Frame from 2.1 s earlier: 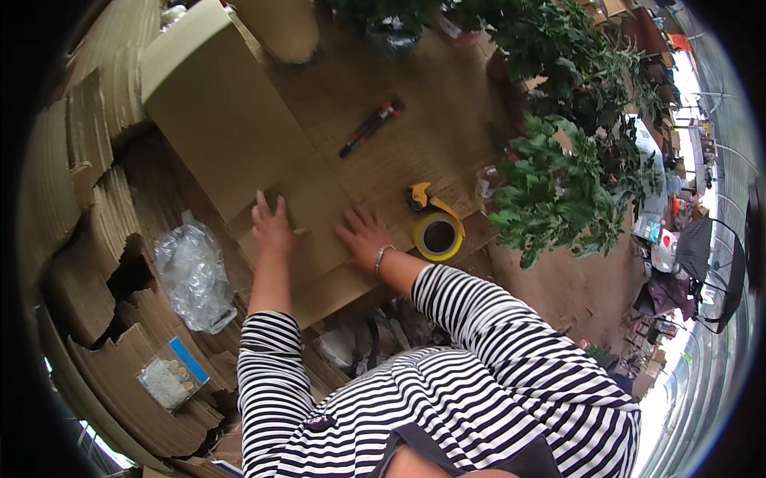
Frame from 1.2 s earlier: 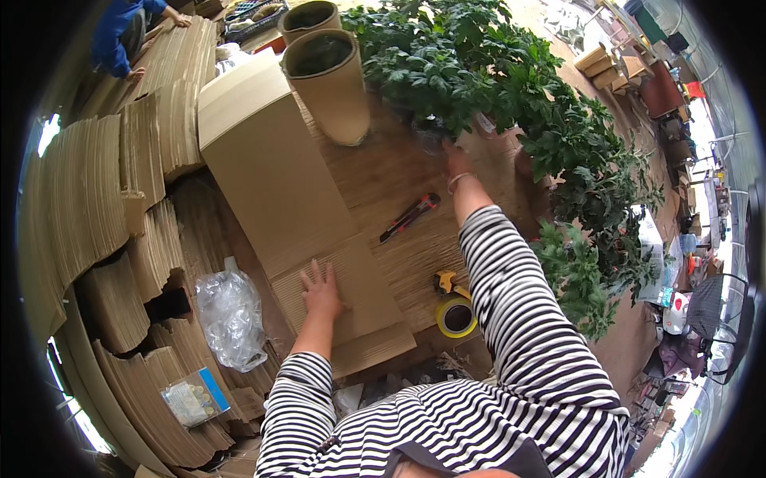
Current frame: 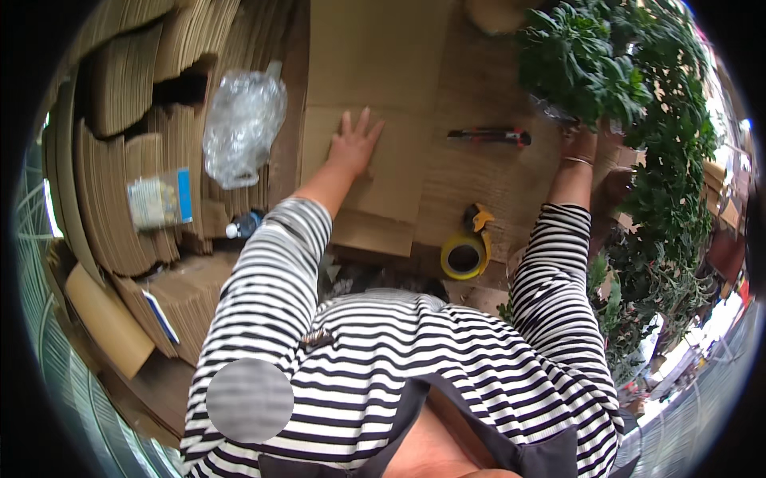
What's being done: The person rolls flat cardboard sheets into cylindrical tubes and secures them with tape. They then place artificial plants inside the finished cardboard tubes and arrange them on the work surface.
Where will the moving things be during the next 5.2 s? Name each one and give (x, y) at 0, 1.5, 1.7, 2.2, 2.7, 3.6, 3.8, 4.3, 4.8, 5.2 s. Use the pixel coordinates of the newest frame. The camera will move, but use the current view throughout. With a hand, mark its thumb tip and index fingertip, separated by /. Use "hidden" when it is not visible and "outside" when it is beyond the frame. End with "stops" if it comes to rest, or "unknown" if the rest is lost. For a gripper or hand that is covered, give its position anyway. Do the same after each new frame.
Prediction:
leafy green plant in plastic-wrapped pot: (577, 72) (372, 181) (371, 174) (372, 162) (375, 162) (370, 172) (367, 175) (367, 176) (361, 186) (359, 183)
corrugated cardboard wrapping piece: (365, 179) (362, 190) (362, 190) (370, 187) (369, 196) (368, 194) (365, 193) (357, 205) (350, 215) (348, 218)
left hand: (367, 177)/(381, 122) (307, 167)/(296, 149) (320, 217)/(312, 204) (384, 225)/(388, 222) (400, 241)/(399, 233) (394, 228)/(392, 201) (394, 237)/(397, 215) (387, 234)/(388, 232) (389, 233)/(389, 234) (385, 225)/(385, 228)
right hand: (577, 113)/(577, 104) (414, 171)/(448, 154) (412, 162)/(448, 152) (409, 152)/(444, 132) (408, 149)/(445, 132) (412, 165)/(437, 147) (410, 165)/(438, 148) (409, 165)/(437, 146) (406, 176)/(433, 158) (400, 173)/(426, 158)

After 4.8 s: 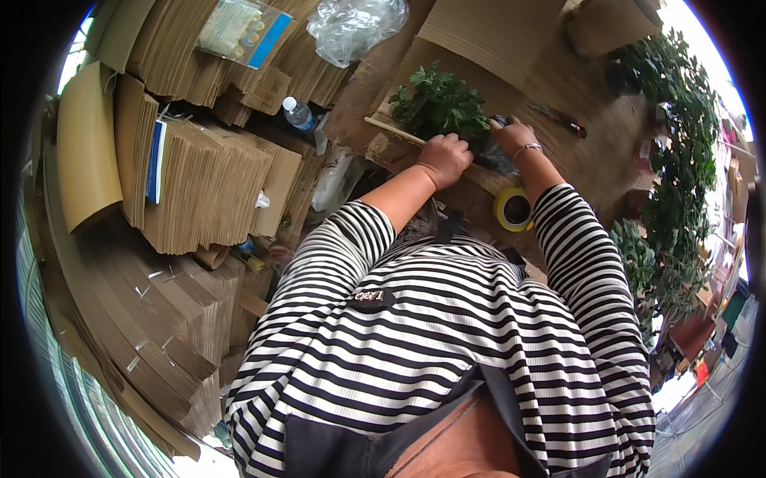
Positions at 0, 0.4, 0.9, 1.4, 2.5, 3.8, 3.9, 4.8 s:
leafy green plant in plastic-wrapped pot: (448, 111) (446, 108) (441, 104) (448, 97) (497, 112) hidden hidden hidden
corrugated cardboard wrapping piece: (419, 137) (421, 136) (422, 132) (423, 127) (452, 122) (456, 97) (458, 97) (455, 73)
left hand: (462, 159)/(460, 161) (464, 148)/(463, 152) (467, 143)/(468, 144) (473, 141)/(474, 139) (460, 93)/(447, 87) (478, 73)/(450, 74) (478, 69)/(450, 74) (502, 103)/(515, 78)
right hand: (489, 120)/(509, 120) (483, 117)/(502, 119) (484, 112)/(500, 114) (478, 157)/(506, 119) (500, 136)/(510, 103) (505, 129)/(513, 95) (506, 127)/(515, 92) (510, 115)/(526, 78)

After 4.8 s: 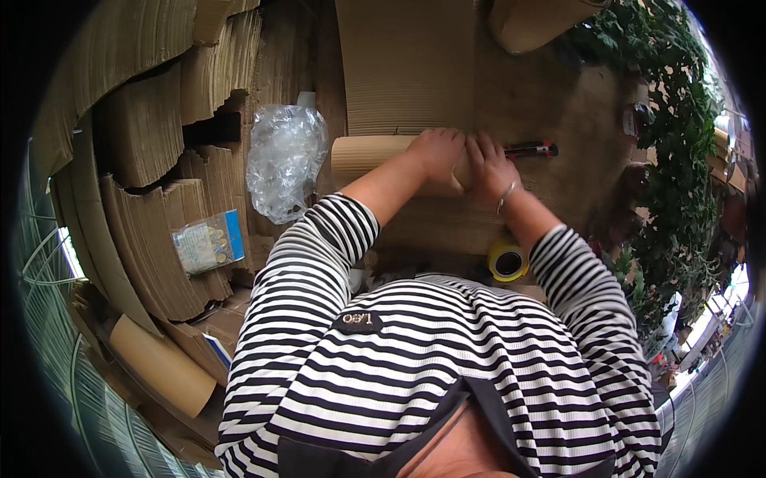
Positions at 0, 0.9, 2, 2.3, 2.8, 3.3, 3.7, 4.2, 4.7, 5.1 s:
leafy green plant in plastic-wrapped pot: hidden hidden hidden hidden (480, 101) (479, 155) hidden hidden hidden hidden
corrugated cardboard wrapping piece: (401, 161) (409, 160) (412, 143) (413, 136) (413, 109) (410, 159) (413, 189) (412, 185) (408, 202) (413, 188)
long corrugated cardboard sheet: (407, 66) (407, 66) (407, 66) (407, 66) (379, 31) (387, 43) (404, 81) stops
left hand: (456, 183)/(460, 139) (449, 155)/(442, 138) (451, 150)/(452, 117) (454, 134)/(452, 111) (446, 117)/(444, 78) (442, 170)/(448, 128) (449, 220)/(458, 167) (452, 199)/(459, 156) (453, 220)/(460, 182) (456, 202)/(456, 163)
right hand: (469, 187)/(471, 135) (471, 182)/(464, 124) (473, 164)/(463, 117) (471, 158)/(457, 102) (462, 107)/(479, 75) (456, 173)/(482, 156) (458, 222)/(484, 174) (467, 206)/(477, 152) (466, 213)/(468, 175) (488, 221)/(485, 161)

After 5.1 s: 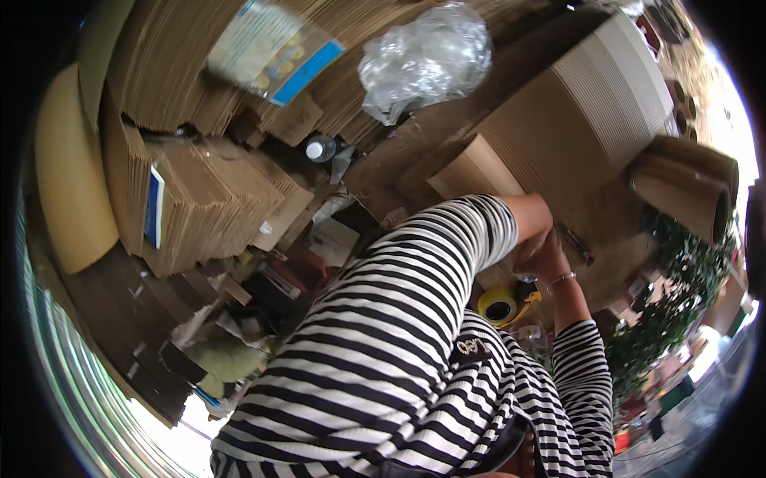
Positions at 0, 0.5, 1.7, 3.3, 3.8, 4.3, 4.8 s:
corrugated cardboard wrapping piece: (485, 191) (487, 191) (489, 206) stops
long corrugated cardboard sheet: (574, 119) (574, 119) (574, 119) (574, 119) (574, 119) (574, 119) (584, 94)
red and black utility knife: (577, 244) (577, 244) (569, 234) (512, 189) (544, 226) (558, 254) (558, 259)
left hand: (523, 240)/(539, 209) (531, 223)/(534, 191) (488, 244)/(533, 212) (485, 239)/(523, 215) (478, 244)/(520, 214) stops
right hand: (517, 269)/(548, 224) (528, 273)/(553, 221) (574, 244)/(587, 232) (524, 204)/(507, 177) (549, 242)/(537, 213) (564, 249)/(563, 233) (602, 158)/(601, 157)

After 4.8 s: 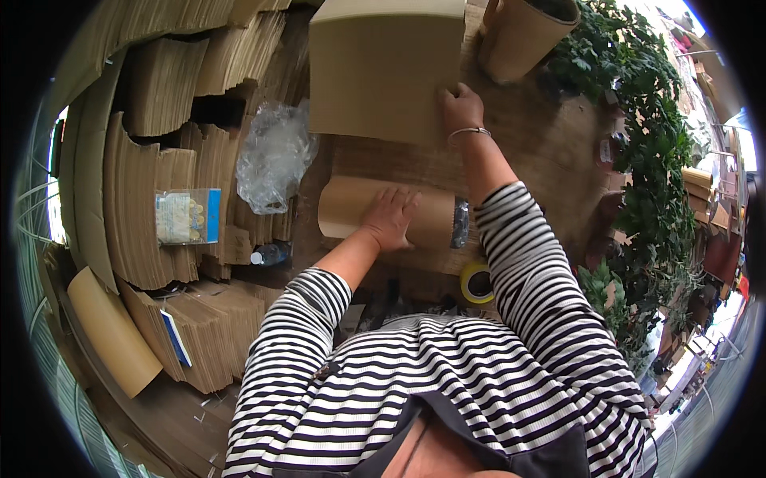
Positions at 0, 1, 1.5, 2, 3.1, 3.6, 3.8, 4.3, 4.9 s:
leafy green plant in plastic-wrapped pot: (461, 223) hidden hidden hidden (397, 118) (512, 91) (510, 82) (505, 76) hidden
corrugated cardboard wrapping piece: (389, 214) (394, 222) (392, 231) (388, 236) (426, 142) (511, 98) (509, 88) (503, 85) (370, 215)
long corrugated cardboard sheet: (385, 72) (399, 112) stops
left hand: (412, 247)/(419, 196) (419, 186)/(419, 183) (422, 201)/(431, 195) (420, 241)/(429, 212) (434, 201)/(437, 179) (481, 121)/(479, 96) (480, 113)/(477, 94) (475, 113)/(473, 90) (415, 241)/(415, 226)
right hand: (435, 97)/(445, 95) (438, 252)/(434, 199) (436, 260)/(431, 208) (430, 267)/(438, 209) (454, 207)/(486, 166) (482, 130)/(521, 99) (494, 112)/(518, 93) (482, 122)/(517, 90) (433, 230)/(429, 179)

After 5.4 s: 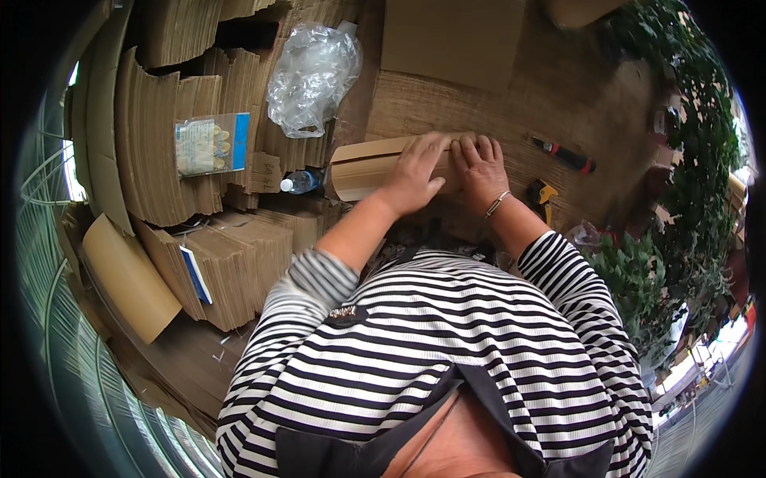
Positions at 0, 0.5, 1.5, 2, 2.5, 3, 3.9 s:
leafy green plant in plastic-wrapped pot: hidden (482, 166) (479, 160) (487, 170) (481, 148) (473, 139) (459, 112)
corrugated cardboard wrapping piece: (401, 168) (405, 168) (408, 164) (407, 169) (423, 151) (412, 154) (416, 160)
yellow tape roll with dispenser: (541, 206) (541, 206) (517, 216) (517, 206) (519, 213) (527, 220) (527, 220)
left hand: (445, 184)/(450, 151) (449, 182)/(459, 145) (443, 177)/(459, 145) (456, 187)/(473, 157) (450, 144)/(463, 115) (445, 155)/(455, 113) (433, 128)/(437, 109)
right hand: (461, 181)/(455, 140) (501, 220)/(529, 191) (520, 221)/(536, 211) (530, 204)/(546, 174) (527, 209)/(547, 198) (450, 156)/(488, 129) (475, 122)/(484, 112)

